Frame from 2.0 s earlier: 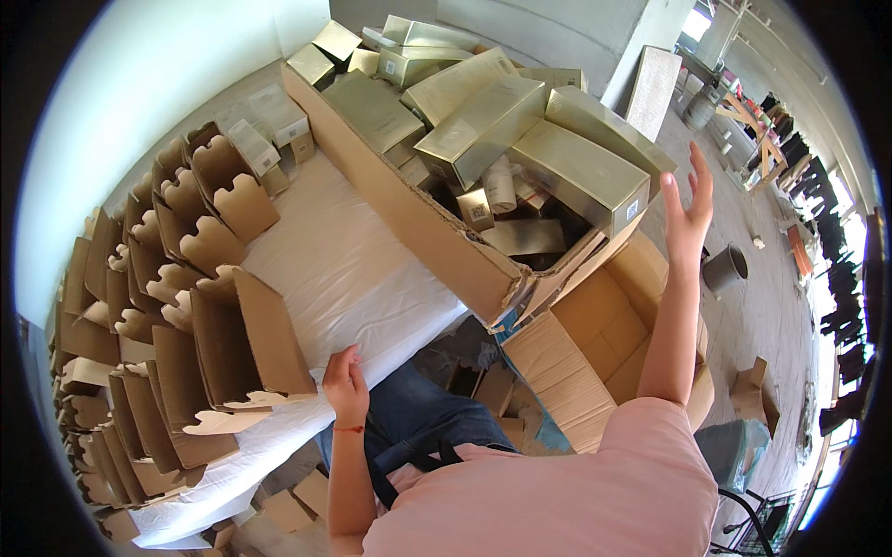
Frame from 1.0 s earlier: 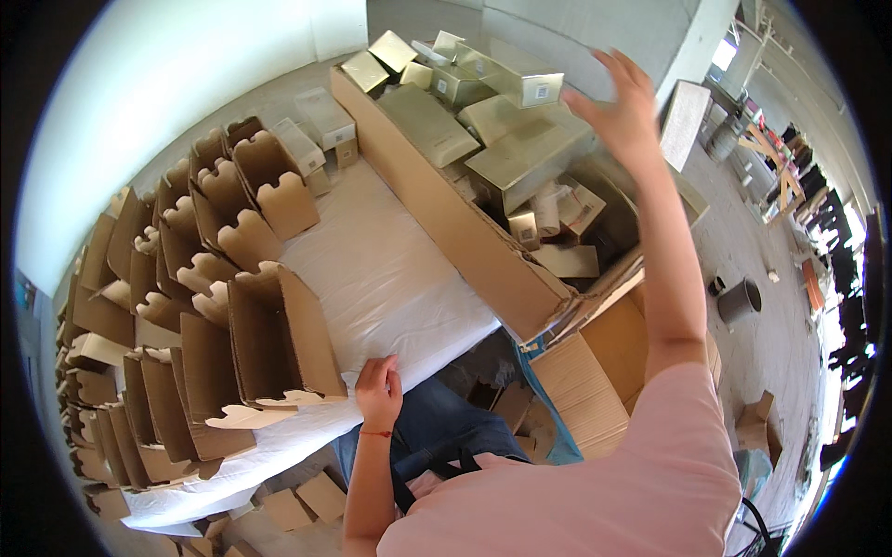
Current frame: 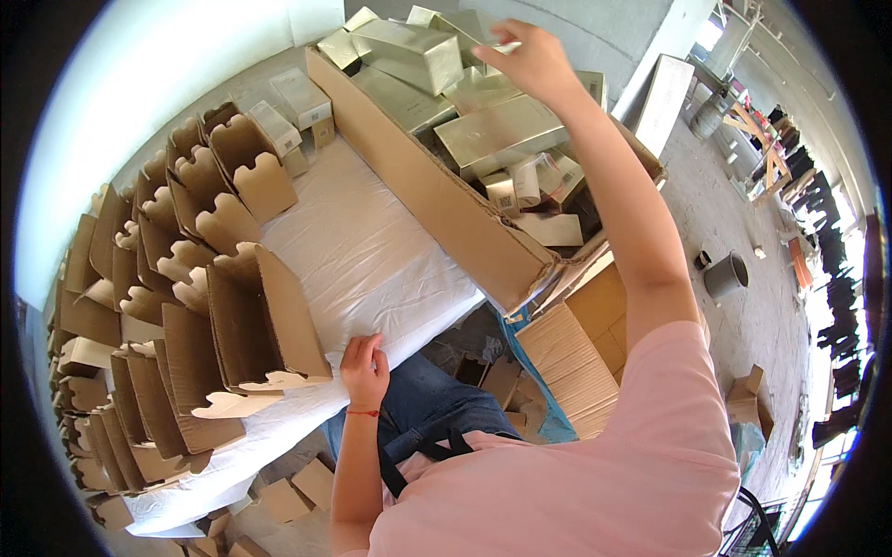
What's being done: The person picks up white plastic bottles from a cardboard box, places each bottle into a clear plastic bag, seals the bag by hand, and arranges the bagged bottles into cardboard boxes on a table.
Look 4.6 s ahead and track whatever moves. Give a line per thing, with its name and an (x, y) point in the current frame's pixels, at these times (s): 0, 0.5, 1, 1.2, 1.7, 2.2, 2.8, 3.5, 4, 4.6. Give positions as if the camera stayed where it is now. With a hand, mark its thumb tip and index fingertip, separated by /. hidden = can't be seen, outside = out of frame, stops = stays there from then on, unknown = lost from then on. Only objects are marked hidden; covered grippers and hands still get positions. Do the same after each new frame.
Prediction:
gold carton: (410, 56) (385, 79) stops
white bottle with gold band: (525, 181) (547, 178) (554, 302) (354, 408) (339, 438) (354, 422) (355, 356) (377, 286) (334, 364) (354, 399)
clear zip bag with red strip: (530, 181) (555, 170) (580, 288) (361, 383) (342, 429) (358, 419) (348, 433) (342, 424) (345, 422) (325, 421)
left hand: (372, 348)/(380, 337) (374, 347)/(380, 337) (391, 359)/(347, 325) (419, 424)/(298, 378) (302, 427)/(314, 386) (300, 367)/(337, 345) (291, 389)/(345, 356) (290, 394)/(329, 358) (295, 385)/(324, 348) (264, 386)/(299, 327)
right hand: (488, 51)/(501, 38) (574, 140)/(574, 150) (683, 183)/(652, 175) (403, 326)/(385, 328) (332, 402)/(312, 356) (340, 379)/(306, 369) (387, 310)/(361, 280) (371, 321)/(350, 263) (334, 409)/(313, 350) (376, 417)/(353, 381)

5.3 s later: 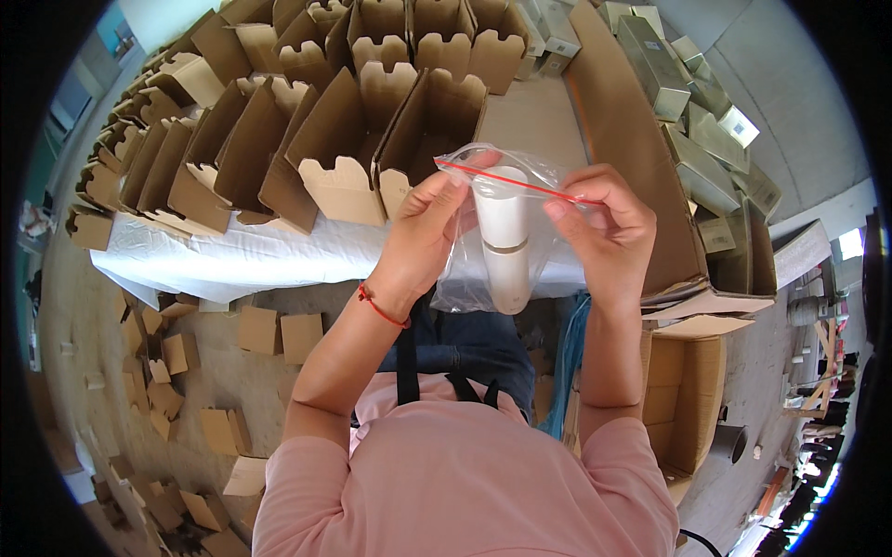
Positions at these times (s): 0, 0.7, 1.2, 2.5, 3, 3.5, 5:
white bottle with gold band: (503, 240) (509, 245) (485, 266) (481, 233) (479, 234) (482, 232) (482, 250)
clear zip bag with red strip: (495, 230) (518, 231) (493, 248) (483, 206) (484, 215) (484, 215) (476, 228)
left hand: (454, 177)/(491, 156) (473, 175)/(493, 164) (497, 204)/(502, 193) (472, 166)/(469, 164) (476, 183)/(477, 176) (476, 183)/(473, 178) (461, 200)/(454, 187)
right hand: (544, 210)/(561, 202) (567, 195)/(584, 188) (512, 221)/(528, 206) (506, 206)/(517, 194) (505, 203)/(511, 194) (510, 191)/(516, 190) (500, 226)/(509, 217)

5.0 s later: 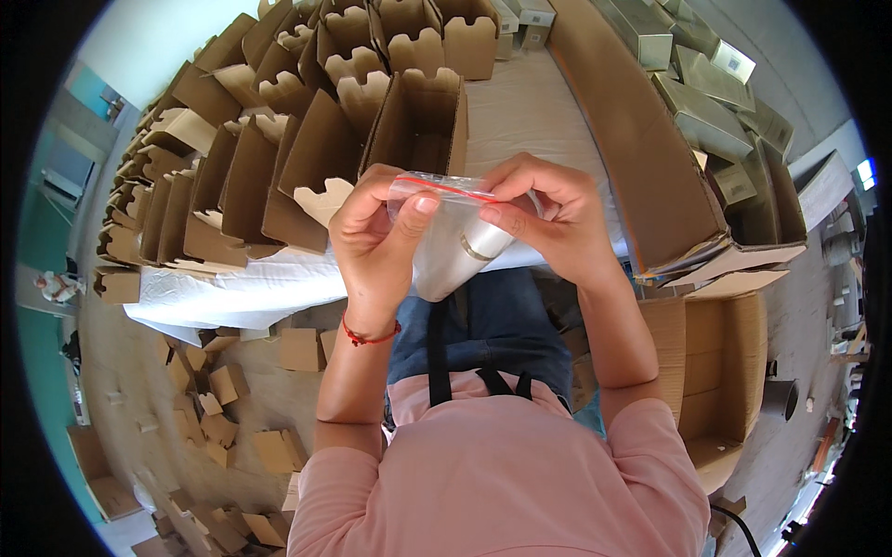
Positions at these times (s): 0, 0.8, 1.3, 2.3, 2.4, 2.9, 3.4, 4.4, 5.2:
white bottle with gold band: (471, 248) (485, 266) (478, 264) (442, 293) (445, 235) (294, 177) (303, 200) hidden hidden
clear zip bag with red strip: (460, 227) (462, 245) (464, 248) (435, 295) (432, 240) (292, 177) (303, 200) hidden hidden
left hand: (438, 201)/(428, 190) (468, 224)/(464, 206) (469, 223)/(465, 212) (431, 312)/(413, 276) (374, 307)/(342, 255) (333, 305)/(328, 283) (361, 293)/(363, 274) (486, 266)/(493, 254) (549, 262)/(555, 255)
right hand: (488, 219)/(493, 208) (491, 223)/(502, 214) (486, 230)/(486, 203) (485, 301)/(473, 246) (502, 230)/(499, 163) (342, 166)/(334, 163) (334, 196)/(332, 192) (763, 124)/(761, 117) (676, 189)/(684, 155)

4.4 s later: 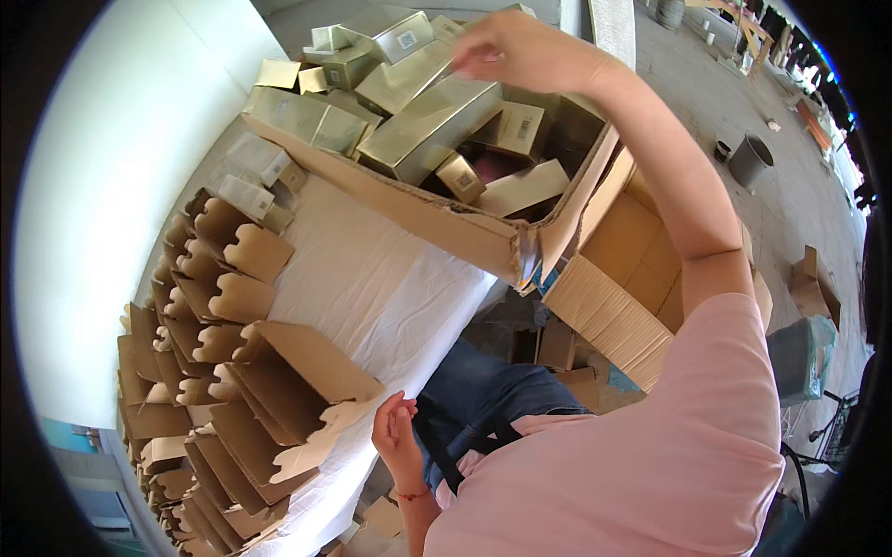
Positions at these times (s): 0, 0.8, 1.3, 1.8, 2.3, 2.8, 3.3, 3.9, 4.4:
white bottle in clear zip bag: hidden hidden (430, 133) (430, 138) (432, 119) (494, 128) (380, 340) (368, 363) (371, 371)
left hand: (403, 408)/(401, 394) (442, 361)/(443, 349) (455, 353)/(458, 343) (460, 361)/(463, 350) (456, 374)/(459, 363) (464, 353)/(407, 314) (364, 359)/(357, 349) (319, 365)/(320, 352) (313, 365)/(326, 355)
right hand: (469, 70)/(464, 63) (471, 209)/(452, 169) (434, 110)/(434, 102) (447, 135)/(430, 128) (443, 87)/(437, 82) outside (343, 265)/(337, 260) (373, 360)/(354, 309) (388, 349)/(368, 326)

